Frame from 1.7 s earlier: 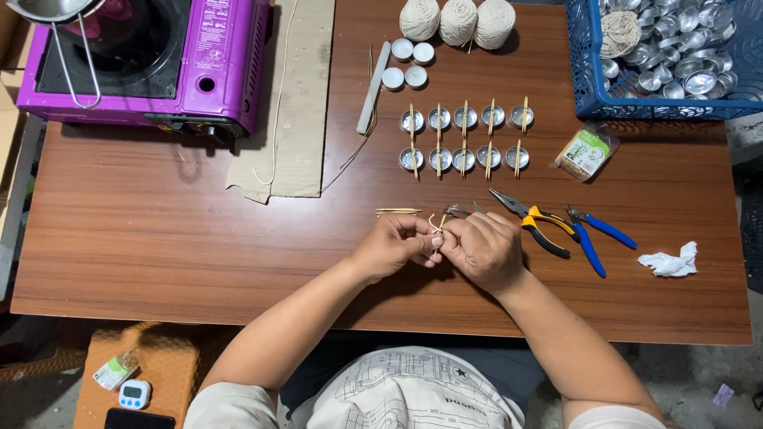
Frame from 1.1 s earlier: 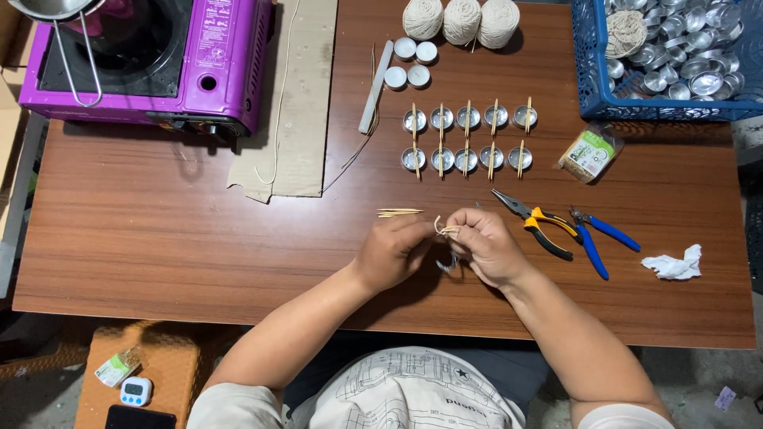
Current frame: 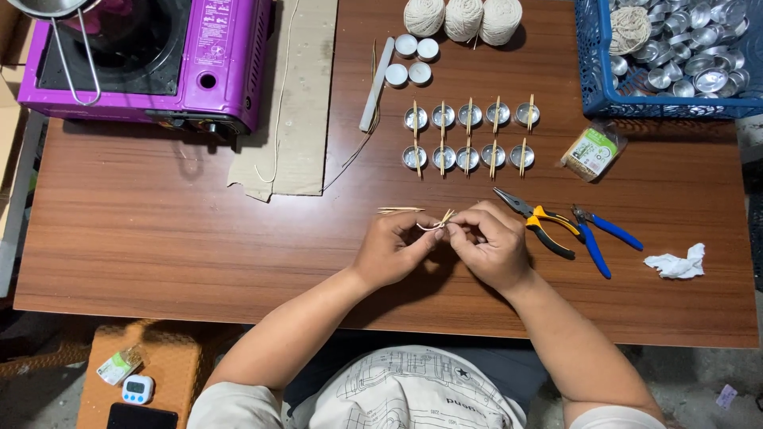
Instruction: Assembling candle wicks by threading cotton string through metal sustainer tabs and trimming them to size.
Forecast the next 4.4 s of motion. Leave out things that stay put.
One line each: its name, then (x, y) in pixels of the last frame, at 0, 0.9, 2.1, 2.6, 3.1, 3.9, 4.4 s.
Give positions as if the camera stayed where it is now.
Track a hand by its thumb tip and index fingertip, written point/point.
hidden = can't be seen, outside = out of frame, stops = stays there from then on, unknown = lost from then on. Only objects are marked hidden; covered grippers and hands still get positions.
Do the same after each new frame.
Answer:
pair of wooden toothpicks: (442, 223) (447, 233) (437, 231) (430, 243) (446, 228) (449, 230) (444, 254)
short piece of cotton wick: (428, 229) (436, 239) (439, 240) (428, 237) (446, 219) (436, 231) (441, 249)
left hand: (442, 237)/(444, 229) (447, 246)/(448, 236) (424, 223)/(422, 185) (427, 225)/(428, 223) (433, 261)/(448, 247) (441, 239)/(444, 233) (433, 244)/(437, 242)
right hand: (448, 222)/(450, 218) (452, 231)/(453, 231) (443, 240)/(444, 243) (435, 243)/(439, 244) (453, 227)/(448, 230) (453, 227)/(452, 232) (438, 247)/(438, 255)

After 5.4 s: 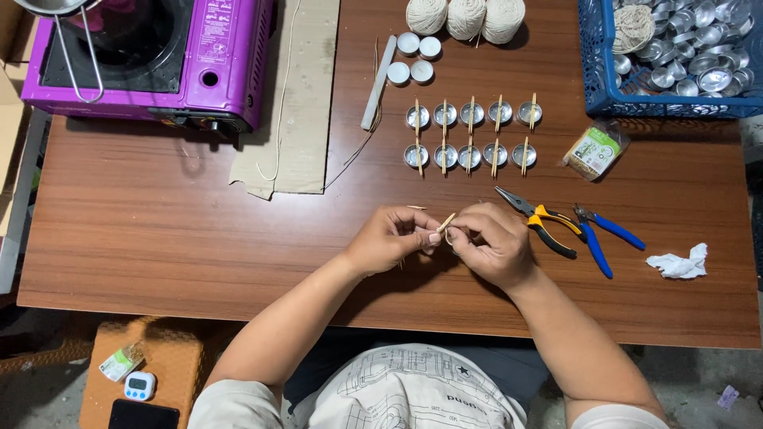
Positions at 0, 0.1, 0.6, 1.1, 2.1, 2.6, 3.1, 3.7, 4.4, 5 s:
pair of wooden toothpicks: (442, 226) (443, 227) (449, 235) (451, 241) (437, 224) stops
black-handled scissors: hidden hidden hidden hidden hidden hidden (506, 252) (519, 258) (499, 289) (498, 303)
left hand: (442, 239)/(445, 229) (442, 241)/(445, 231) (445, 245)/(449, 234) (429, 231)/(432, 231) (435, 233)/(440, 219) (433, 231)/(439, 219) stops
right hand: (450, 226)/(452, 224) (449, 226)/(451, 226) (453, 231)/(452, 239) (443, 236)/(444, 241) (453, 232)/(452, 217) (466, 218)/(459, 215) (503, 276)/(512, 250) (531, 282)/(532, 246) (516, 338)/(484, 303) (510, 339)/(483, 308)

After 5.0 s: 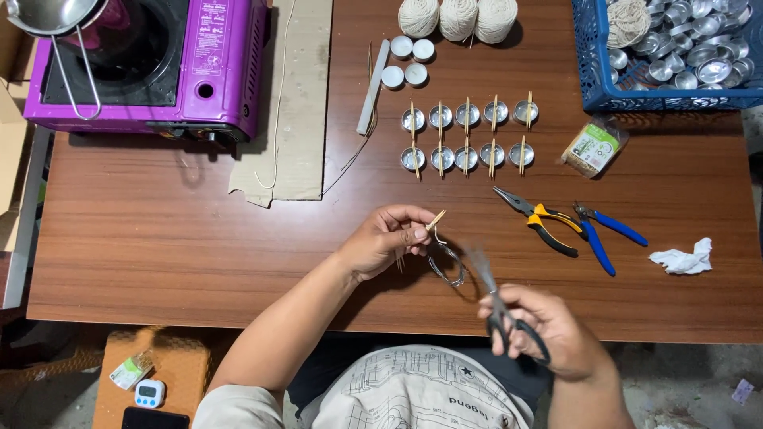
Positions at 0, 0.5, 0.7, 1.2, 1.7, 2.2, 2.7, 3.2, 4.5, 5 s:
black-handled scissors: (497, 303) (477, 281) (472, 278) (466, 276) (465, 277) (471, 265) (529, 268) stops
yellow and black needle-nose pliers: (536, 214) (536, 214) (536, 214) (536, 214) (536, 214) (536, 214) (536, 214) (539, 216) (503, 247) (505, 246)
right hand: (509, 340)/(482, 308) (486, 310)/(462, 287) (475, 308)/(459, 283) (467, 308)/(455, 282) (462, 306)/(452, 282) (465, 295)/(461, 272) (536, 298)/(538, 287) (539, 245)/(552, 214) (500, 240)/(514, 254) (508, 230)/(520, 250)

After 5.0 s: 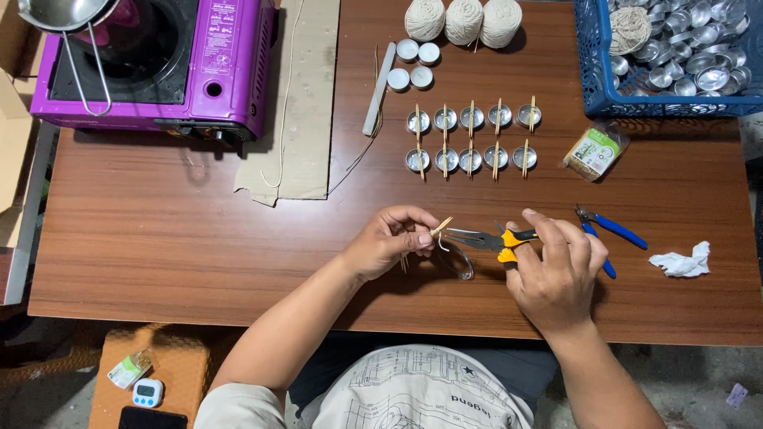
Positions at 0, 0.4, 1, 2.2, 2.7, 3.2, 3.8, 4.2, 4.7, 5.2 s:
pair of wooden toothpicks: (439, 229) (439, 230) (440, 231) (441, 231) (442, 236) (441, 249) (436, 252) (428, 249) (443, 232) (446, 230)
short piece of cotton wick: (440, 242) (441, 243) (441, 244) (442, 245) (443, 248) (436, 259) (433, 256) (430, 251) (445, 224) (441, 229)
yellow and black needle-nose pliers: (509, 245) (506, 246) (505, 247) (505, 249) (506, 253) (493, 274) (479, 287) (478, 276) (494, 256) (497, 256)
left hand: (432, 239)/(437, 222) (432, 240)/(437, 223) (433, 241)/(438, 223) (434, 240)/(439, 224) (439, 247)/(446, 231) (445, 256)/(451, 248) (431, 247)/(441, 196) (431, 241)/(438, 237) (441, 255)/(440, 248) (440, 249)/(441, 227)
right hand: (511, 231)/(522, 250) (510, 235)/(520, 254) (514, 237)/(518, 254) (517, 241)/(520, 258) (482, 272)/(524, 268) (494, 269)/(477, 284) (482, 277)/(474, 311) (466, 291)/(468, 258) (480, 274)/(486, 242) (485, 270)/(486, 242)

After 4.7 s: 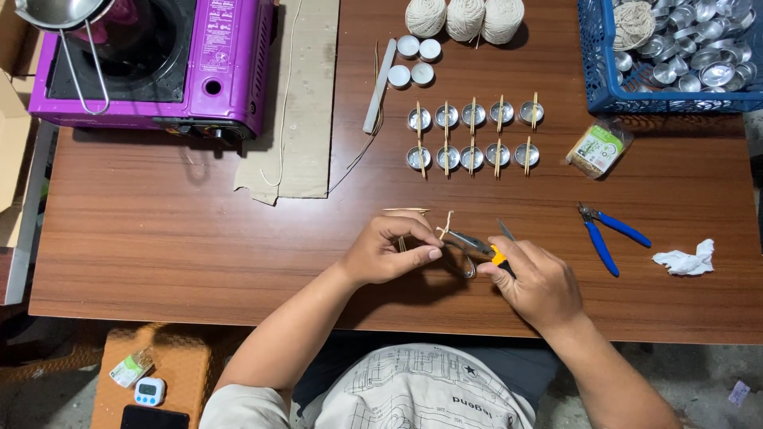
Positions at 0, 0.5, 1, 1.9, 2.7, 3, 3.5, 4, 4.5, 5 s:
pair of wooden toothpicks: (445, 231) (448, 229) (444, 237) (425, 208) (442, 226) (445, 231) (449, 238) (449, 260) (449, 255) (451, 236)
short piece of cotton wick: (447, 223) (443, 227) (431, 244) (412, 215) (430, 232) (433, 236) (431, 241) (432, 257) (430, 254) (435, 241)
yellow and black needle-nose pliers: (497, 255) (500, 255) (486, 269) (512, 254) (537, 215) stops
left hand: (443, 254)/(442, 247) (442, 248)/(443, 225) (432, 231)/(440, 232) (424, 226)/(426, 217) (435, 235)/(439, 230) (436, 239)/(441, 236) (436, 251)/(441, 249) (434, 270)/(439, 266) (433, 271)/(438, 265) (438, 245)/(436, 247)
right hand: (482, 272)/(488, 240) (487, 268)/(488, 241) (486, 273)/(469, 261) (514, 270)/(493, 268) (480, 244)/(485, 226) (444, 238)/(446, 229) (453, 235)/(449, 231) (449, 261)/(449, 256) (455, 250)/(457, 235) (452, 237)/(453, 229)

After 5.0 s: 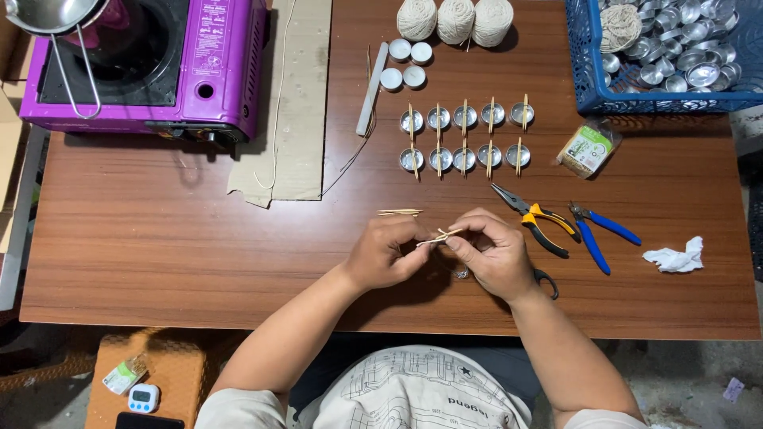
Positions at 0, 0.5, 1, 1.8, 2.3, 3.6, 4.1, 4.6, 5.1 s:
pair of wooden toothpicks: (446, 236) (448, 243) (441, 229) (423, 198) (431, 212) (442, 224) (443, 224) (441, 224) (431, 207)
short piece of cotton wick: (430, 241) (430, 247) (425, 234) (411, 207) (417, 217) (427, 228) (434, 210) (431, 213) (431, 227)
black-handled scissors: (525, 265) (525, 265) (523, 266) (521, 267) (528, 253) (471, 274) (467, 272) (466, 272) (496, 259)
left hand: (433, 245)/(432, 247) (437, 257)/(433, 260) (435, 244)/(437, 245) (415, 215)/(421, 210) (416, 221)/(421, 210) (434, 234)/(438, 230) (436, 235)/(441, 231) (435, 232)/(440, 229) (420, 216)/(424, 211)
right hand: (447, 237)/(448, 229) (447, 242)/(448, 241) (452, 242)/(456, 223) (528, 294)/(529, 259) (532, 285)/(538, 256) (485, 319)/(459, 286) (471, 309)/(457, 281) (471, 308)/(457, 279) (498, 294)/(500, 257)

